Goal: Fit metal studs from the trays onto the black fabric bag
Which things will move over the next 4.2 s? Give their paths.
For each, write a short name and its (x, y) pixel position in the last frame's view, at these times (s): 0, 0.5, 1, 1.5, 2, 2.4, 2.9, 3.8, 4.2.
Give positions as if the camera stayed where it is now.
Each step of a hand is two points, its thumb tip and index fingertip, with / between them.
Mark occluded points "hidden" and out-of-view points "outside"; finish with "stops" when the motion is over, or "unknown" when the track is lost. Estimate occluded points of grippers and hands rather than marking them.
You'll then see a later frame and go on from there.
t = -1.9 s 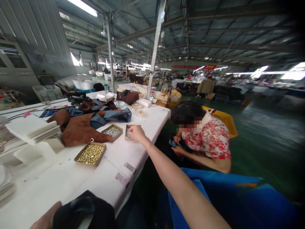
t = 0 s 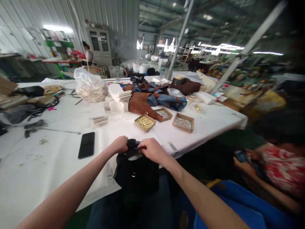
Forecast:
right hand: (140, 150)/(136, 149) (134, 154)/(127, 156) (131, 151)/(128, 151) (132, 156)/(130, 156) (132, 153)/(127, 156) (130, 146)/(129, 148) stops

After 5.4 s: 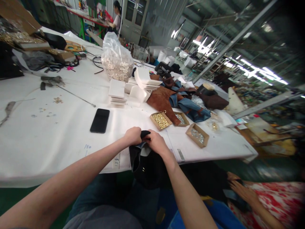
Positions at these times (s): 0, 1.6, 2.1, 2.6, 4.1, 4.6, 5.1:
black fabric bag: (148, 163) (147, 169) (158, 182) outside (170, 174) (170, 171) (168, 163)
left hand: (144, 140)/(139, 135) (144, 147)/(145, 140) (164, 155)/(157, 140) (196, 211)/(198, 180) unknown
right hand: (146, 140)/(142, 140) (145, 142)/(145, 142) (163, 155)/(161, 153) (210, 195)/(205, 184) (168, 173)/(169, 166) (171, 163)/(169, 161) (167, 163)/(166, 159)

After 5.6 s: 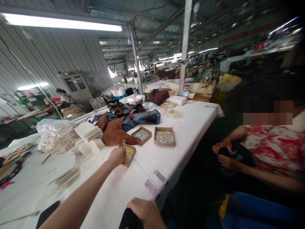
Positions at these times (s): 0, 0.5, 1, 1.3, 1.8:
black fabric bag: (131, 221) (132, 227) outside outside outside
left hand: (127, 156)/(124, 155) (123, 158)/(120, 159) (119, 228)/(122, 228) outside outside
right hand: (127, 226)/(130, 217) (130, 220)/(130, 222) outside outside outside

